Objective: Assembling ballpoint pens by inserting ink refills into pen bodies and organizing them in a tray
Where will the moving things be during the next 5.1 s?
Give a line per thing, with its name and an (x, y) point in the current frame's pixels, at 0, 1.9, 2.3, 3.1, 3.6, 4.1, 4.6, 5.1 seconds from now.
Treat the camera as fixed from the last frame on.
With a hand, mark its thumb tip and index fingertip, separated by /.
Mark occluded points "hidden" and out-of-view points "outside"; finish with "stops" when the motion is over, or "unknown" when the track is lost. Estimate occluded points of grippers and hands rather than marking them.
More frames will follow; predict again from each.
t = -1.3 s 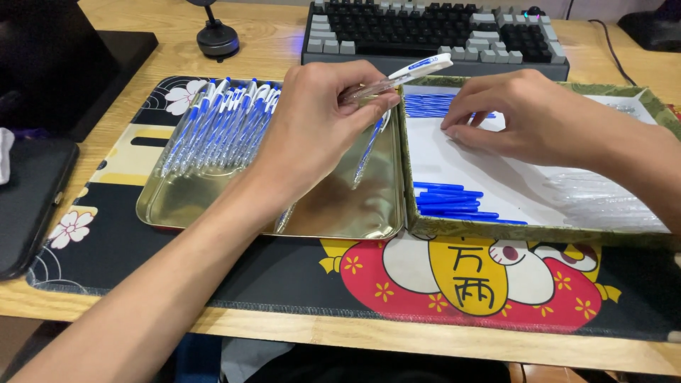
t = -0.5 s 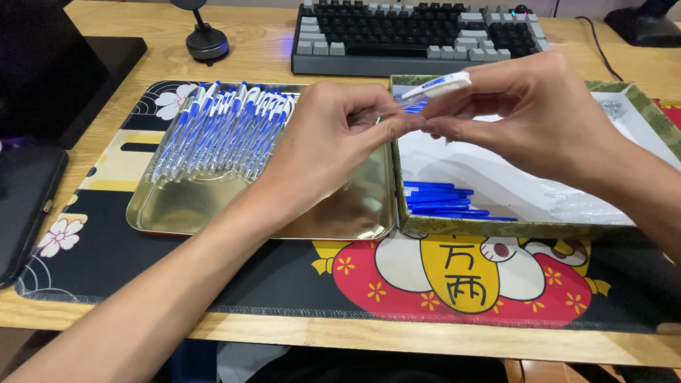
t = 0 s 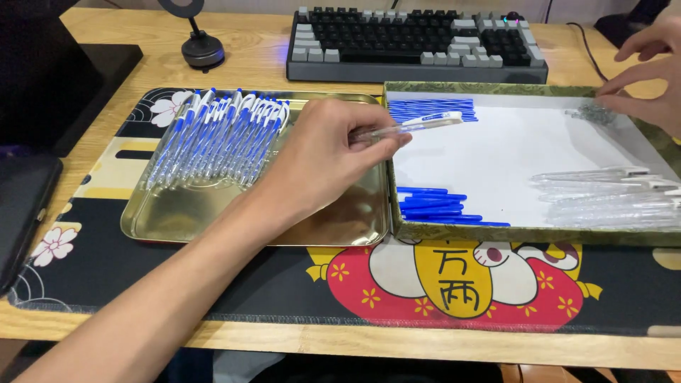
clear pen barrel with white clip: (406, 128) (598, 174) (598, 174) hidden hidden hidden hidden hidden
clear ballpoint pen with white clip: (351, 160) (351, 160) (351, 160) (361, 75) (364, 88) (372, 118) (363, 94) (387, 83)
left hand: (411, 139)/(396, 158) (390, 99)/(399, 124) (357, 111)/(342, 141) (365, 84)/(357, 101) (372, 91)/(352, 106) (378, 118)/(360, 129) (376, 93)/(377, 103) (366, 83)/(376, 102)

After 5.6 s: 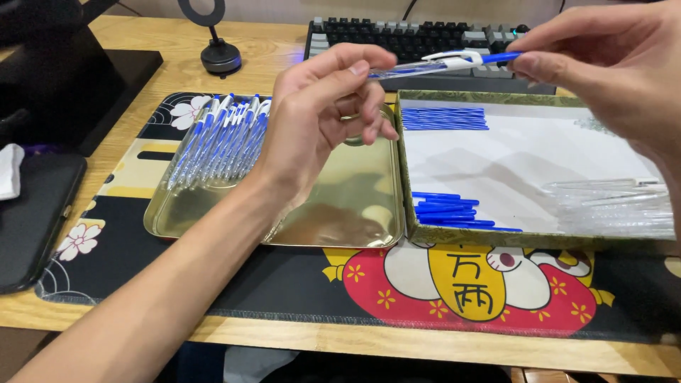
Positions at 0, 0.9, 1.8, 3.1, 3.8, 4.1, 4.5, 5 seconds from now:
clear ballpoint pen with white clip: (417, 68) (451, 80) (448, 73) (451, 85) (446, 82) (438, 80) (445, 87) (444, 85)
blue plastic pen plunger: (498, 57) (439, 181) (435, 193) hidden hidden hidden hidden hidden
bunch of blue pen plungers: (446, 210) (446, 210) (446, 210) (446, 210) (446, 210) (431, 189) (445, 202) (442, 203)
left hand: (366, 71)/(394, 67) (390, 83)/(424, 87) (384, 79)/(419, 76) (391, 87)/(423, 89) (384, 84)/(414, 82) (378, 79)/(412, 81) (384, 85)/(416, 89) (382, 81)/(415, 87)
right hand: (518, 60)/(515, 43) (469, 177)/(460, 180) (535, 229)/(529, 235) (493, 213)/(476, 212) (461, 170)/(434, 143) (446, 173)/(420, 161) (477, 203)/(450, 188) (465, 186)/(438, 185)

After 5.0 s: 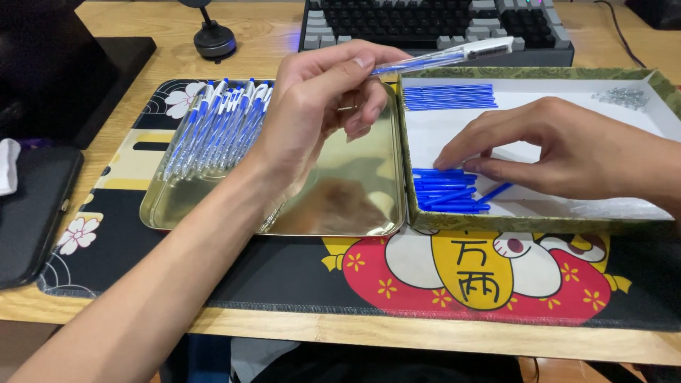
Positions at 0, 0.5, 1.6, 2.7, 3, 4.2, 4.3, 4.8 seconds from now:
clear ballpoint pen with white clip: (441, 59) (437, 58) (431, 83) (423, 97) (427, 105) (392, 48) stops
thin blue ink refill: hidden hidden hidden hidden (445, 114) (447, 86) (441, 88) (441, 89)
left hand: (375, 58)/(412, 64) (374, 60)/(412, 65) (389, 67)/(419, 86) (400, 109)/(418, 85) (392, 115)/(419, 93) (370, 62)/(381, 51) (369, 62)/(379, 52) (364, 61)/(374, 50)
right hand: (469, 170)/(440, 170) (532, 195)/(517, 191) (469, 106)/(454, 67) (491, 109)/(473, 96) (468, 141)/(457, 124) (466, 91)/(467, 83) (451, 90)/(448, 83) (444, 91)/(442, 79)

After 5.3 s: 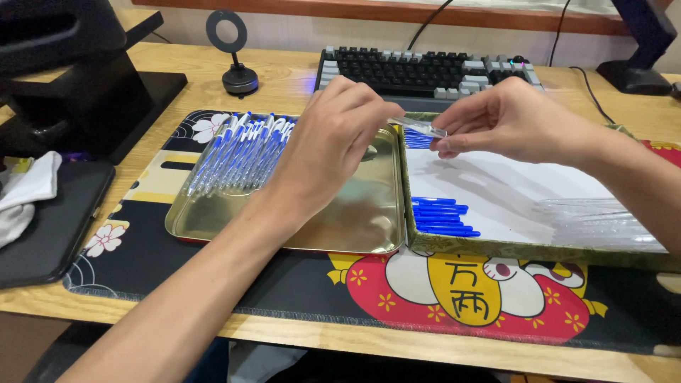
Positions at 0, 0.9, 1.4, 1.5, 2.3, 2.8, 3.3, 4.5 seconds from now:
clear ballpoint pen with white clip: (404, 122) (405, 122) (425, 142) (427, 140) (598, 200) (598, 201) hidden hidden
left hand: (381, 122)/(398, 112) (387, 125)/(399, 114) (411, 152)/(420, 135) (411, 152)/(420, 137) (401, 125)/(415, 116) (393, 118)/(402, 122) (317, 150)/(299, 151) (323, 151)/(308, 135)
right hand: (442, 150)/(430, 134) (585, 142)/(591, 135) (459, 155)/(442, 123) (430, 157)/(419, 135) (638, 207)/(609, 205) (633, 203)/(608, 195) (460, 147)/(453, 157) (443, 161)/(436, 175)

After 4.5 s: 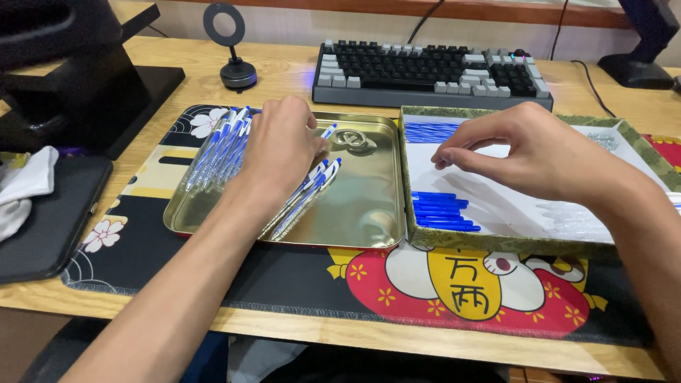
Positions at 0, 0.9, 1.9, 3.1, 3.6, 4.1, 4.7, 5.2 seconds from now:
clear ballpoint pen with white clip: (319, 140) (390, 103) (420, 136) (373, 110) (409, 143) (400, 148) (368, 106) (391, 134)
thin blue ink refill: hidden hidden hidden hidden hidden (428, 158) (476, 115) (446, 135)
left hand: (323, 146)/(309, 130) (387, 111)/(402, 96) (414, 141)/(428, 130) (373, 103)/(388, 111) (401, 150)/(417, 140) (392, 155)/(413, 149) (369, 107)/(387, 94) (404, 148)/(404, 135)
right hand: (445, 155)/(438, 169) (393, 164)/(385, 172) (460, 132)/(453, 135) (431, 209)/(423, 208) (440, 147)/(433, 134) (437, 174)/(428, 172) (503, 132)/(497, 136) (466, 148)/(454, 147)

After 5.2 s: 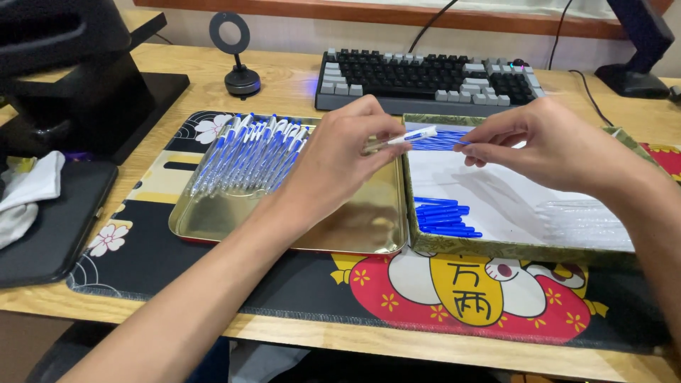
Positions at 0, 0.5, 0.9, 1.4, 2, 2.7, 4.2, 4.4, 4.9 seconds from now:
clear ballpoint pen with white clip: (394, 140) (381, 131) (385, 130) (386, 132) (384, 132) (384, 134) (395, 138) (397, 140) (400, 151)
left hand: (407, 154)/(406, 141) (396, 140)/(396, 135) (395, 139)/(399, 128) (392, 140)/(395, 137) (391, 138)/(394, 131) (391, 143)/(394, 134) (414, 149)/(408, 154) (414, 151)/(394, 161) (417, 162)/(388, 175)
right hand: (467, 154)/(455, 154) (477, 157)/(477, 139) (467, 140)/(469, 131) (451, 158)/(448, 157) (451, 143)/(445, 143) (445, 150)/(452, 154) (432, 142)/(427, 143) (498, 126)/(493, 118) (601, 126)/(604, 127)

